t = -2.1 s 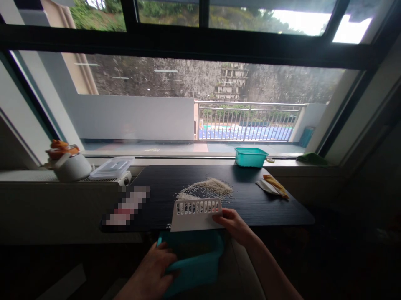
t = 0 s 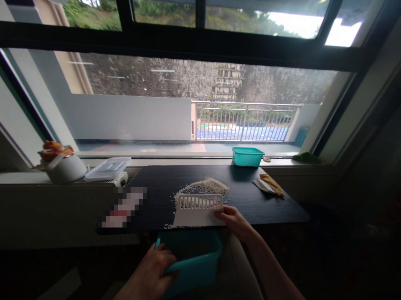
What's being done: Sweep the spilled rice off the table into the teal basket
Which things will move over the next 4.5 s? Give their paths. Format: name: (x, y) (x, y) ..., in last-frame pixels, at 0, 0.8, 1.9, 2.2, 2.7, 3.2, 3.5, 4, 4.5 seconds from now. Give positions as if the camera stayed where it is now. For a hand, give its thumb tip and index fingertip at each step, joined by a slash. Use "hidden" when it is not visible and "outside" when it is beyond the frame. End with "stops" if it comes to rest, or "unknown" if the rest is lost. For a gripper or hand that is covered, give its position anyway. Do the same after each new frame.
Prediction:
white slotted plastic scraper: (199, 210) (192, 209) (198, 203) (201, 198) (199, 205) (200, 207) stops
right hand: (216, 212)/(211, 210) (209, 211)/(203, 208) (213, 206)/(209, 205) (215, 203)/(211, 200) (214, 208)/(210, 206) (216, 209)/(210, 208) (216, 213)/(209, 210) (216, 211)/(210, 208) (214, 210)/(208, 207)

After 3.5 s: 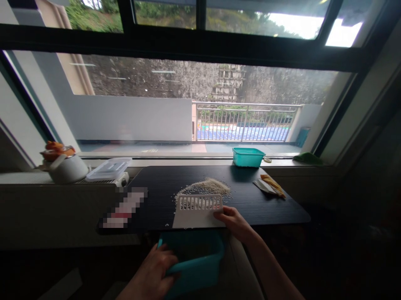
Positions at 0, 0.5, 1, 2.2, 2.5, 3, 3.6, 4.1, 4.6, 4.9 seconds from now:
white slotted plastic scraper: (199, 211) (199, 210) (197, 209) (206, 187) (201, 193) (193, 201) (194, 205) (198, 208) stops
spilled white rice: (204, 190) (203, 190) (203, 190) (196, 204) (195, 209) (206, 187) (206, 187) (204, 189) stops
right hand: (216, 214)/(209, 211) (216, 212)/(210, 209) (214, 211)/(209, 208) (218, 192)/(216, 191) (213, 197)/(211, 196) (208, 204)/(203, 202) (209, 208)/(204, 205) (214, 210)/(208, 208) stops

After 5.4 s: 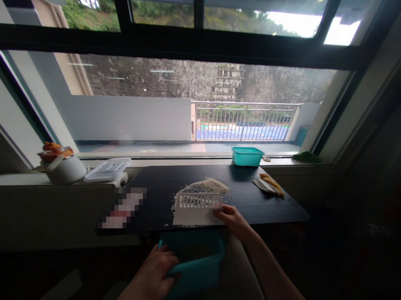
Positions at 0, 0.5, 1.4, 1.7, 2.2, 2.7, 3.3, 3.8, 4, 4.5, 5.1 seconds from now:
white slotted plastic scraper: (199, 209) (196, 211) (189, 209) (192, 207) (197, 206) (195, 209) (200, 211) (197, 210) (199, 207) (199, 211) (198, 212)
right hand: (214, 211)/(209, 209) (212, 212)/(206, 209) (205, 210)/(200, 209) (209, 209)/(203, 209) (212, 208)/(207, 206) (212, 210)/(207, 210) stops

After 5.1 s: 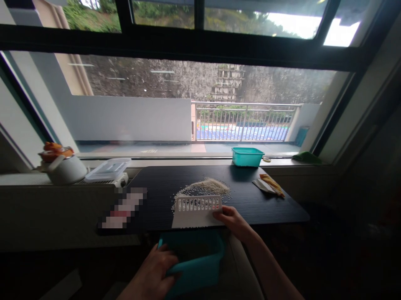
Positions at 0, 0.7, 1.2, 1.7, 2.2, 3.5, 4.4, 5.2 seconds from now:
teal plastic basket: (192, 260) (192, 260) (191, 263) (190, 266) (200, 267) stops
right hand: (215, 212)/(208, 210) (215, 210)/(209, 209) (212, 214)/(208, 210) (212, 213)/(210, 211) (220, 210)/(217, 208) (223, 217)/(219, 215) (219, 212)/(216, 210) (216, 209)/(213, 208)

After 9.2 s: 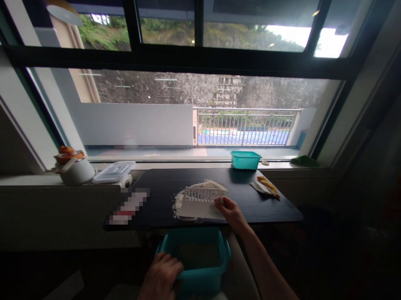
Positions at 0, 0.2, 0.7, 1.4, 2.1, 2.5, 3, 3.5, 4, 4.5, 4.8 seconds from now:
white slotted plastic scraper: (202, 203) (200, 206) (201, 210) (202, 203) (196, 201) (191, 205) (194, 206) (193, 207) (193, 208) (193, 208) (199, 202)
right hand: (216, 203)/(214, 203) (216, 205)/(213, 204) (217, 209)/(214, 208) (216, 203)/(214, 203) (209, 200)/(208, 199) (204, 203)/(204, 203) (207, 205)/(207, 204) (208, 205)/(207, 205) (207, 205)/(207, 205) (208, 205)/(207, 205) (212, 200)/(211, 200)

